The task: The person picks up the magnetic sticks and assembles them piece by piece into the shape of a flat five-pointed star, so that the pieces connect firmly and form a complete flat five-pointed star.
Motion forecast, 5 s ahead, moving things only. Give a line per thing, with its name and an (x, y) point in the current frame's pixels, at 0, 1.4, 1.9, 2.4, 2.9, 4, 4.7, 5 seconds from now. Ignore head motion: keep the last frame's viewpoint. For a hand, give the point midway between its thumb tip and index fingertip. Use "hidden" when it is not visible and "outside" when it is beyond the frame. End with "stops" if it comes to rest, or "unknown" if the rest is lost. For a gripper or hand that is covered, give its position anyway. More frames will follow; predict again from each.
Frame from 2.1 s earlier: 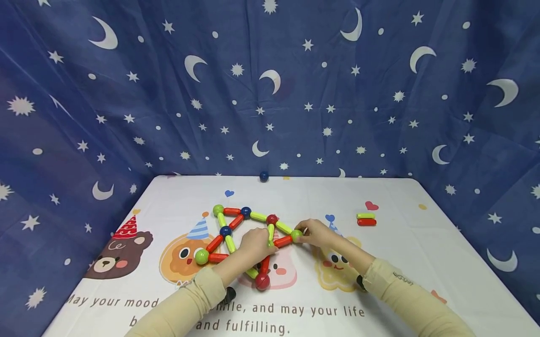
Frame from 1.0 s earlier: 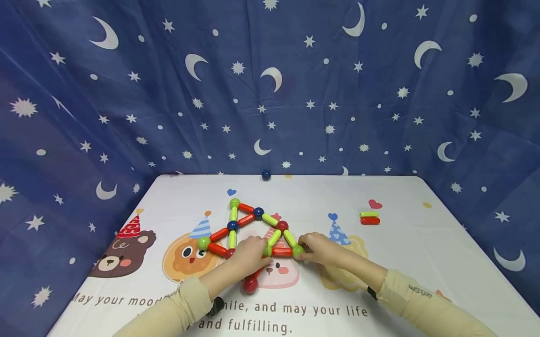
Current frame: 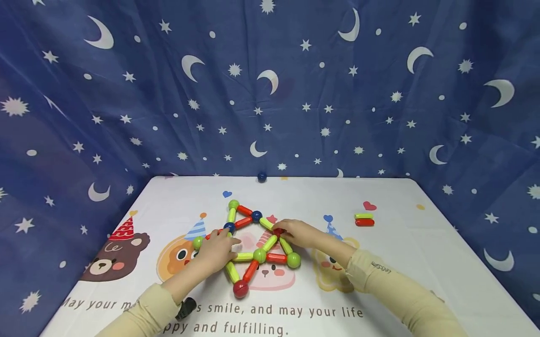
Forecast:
red magnetic stick: (364, 223) (364, 223) (364, 223) (364, 223) (361, 226) (308, 236) (291, 240) (292, 238)
left hand: (239, 249) (240, 228) (280, 243) stops
right hand: (277, 234) (278, 243) (312, 231) (363, 217) (361, 228) (307, 238) (293, 239) (299, 231)

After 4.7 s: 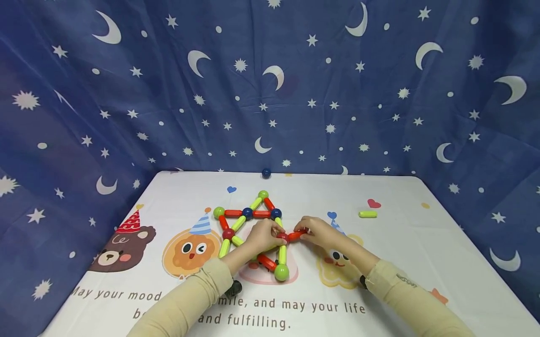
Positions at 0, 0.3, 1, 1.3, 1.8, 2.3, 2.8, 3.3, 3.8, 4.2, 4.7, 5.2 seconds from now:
star-shaped magnetic stick and ball assembly: (256, 231) (256, 231) (245, 232) stops
red magnetic stick: (294, 236) (296, 235) (283, 238) stops
lime green magnetic stick: (368, 214) (368, 214) (368, 214) (366, 214) (350, 216) (312, 214) (285, 215) (279, 218) stops
left hand: (285, 238) (284, 238) (270, 241) stops
right hand: (296, 235) (303, 227) (364, 209) (367, 214) (350, 217) (311, 216) (286, 216) (277, 219) (277, 220) (277, 219) (278, 216) (278, 204)

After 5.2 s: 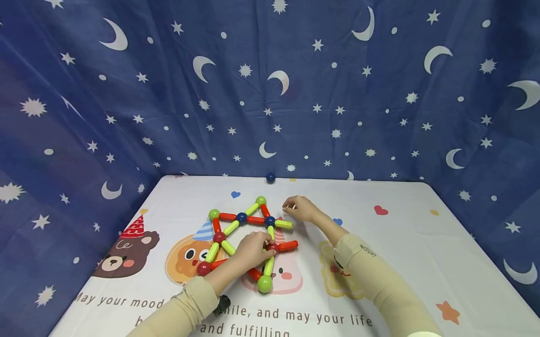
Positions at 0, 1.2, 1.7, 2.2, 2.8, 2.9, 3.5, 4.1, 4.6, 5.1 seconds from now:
dark blue magnetic ball: (271, 178) hidden hidden (293, 195) (301, 205) (302, 208) (307, 221) (301, 230) stops
left hand: (274, 249) (274, 252) (275, 251) (277, 247) (286, 247) (285, 247) (285, 245) (284, 233) (285, 229) (282, 222)

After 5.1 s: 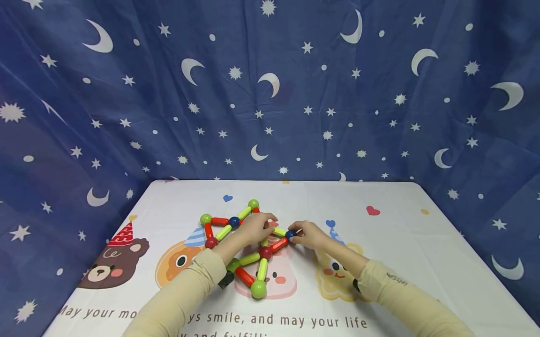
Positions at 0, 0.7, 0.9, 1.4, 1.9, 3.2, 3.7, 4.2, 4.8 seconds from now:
star-shaped magnetic stick and ball assembly: (240, 242) (241, 242) (246, 241) (279, 235) (285, 229) stops
red magnetic stick: (279, 244) (280, 245) (284, 244) (316, 234) (320, 227) (316, 230) stops
lime green magnetic stick: (278, 231) (277, 231) (282, 230) (310, 222) (315, 216) (310, 219) (310, 218) stops
dark blue magnetic ball: (291, 235) (290, 235) (295, 233) (325, 222) (328, 219) hidden hidden hidden hidden
left hand: (274, 225) (219, 234) (226, 238) (256, 239) (262, 232) (262, 231) (262, 230) (262, 229) (255, 220)
right hand: (288, 234) (286, 238) (292, 236) (319, 226) (324, 220) (312, 222) (312, 218) (311, 218) (306, 217)

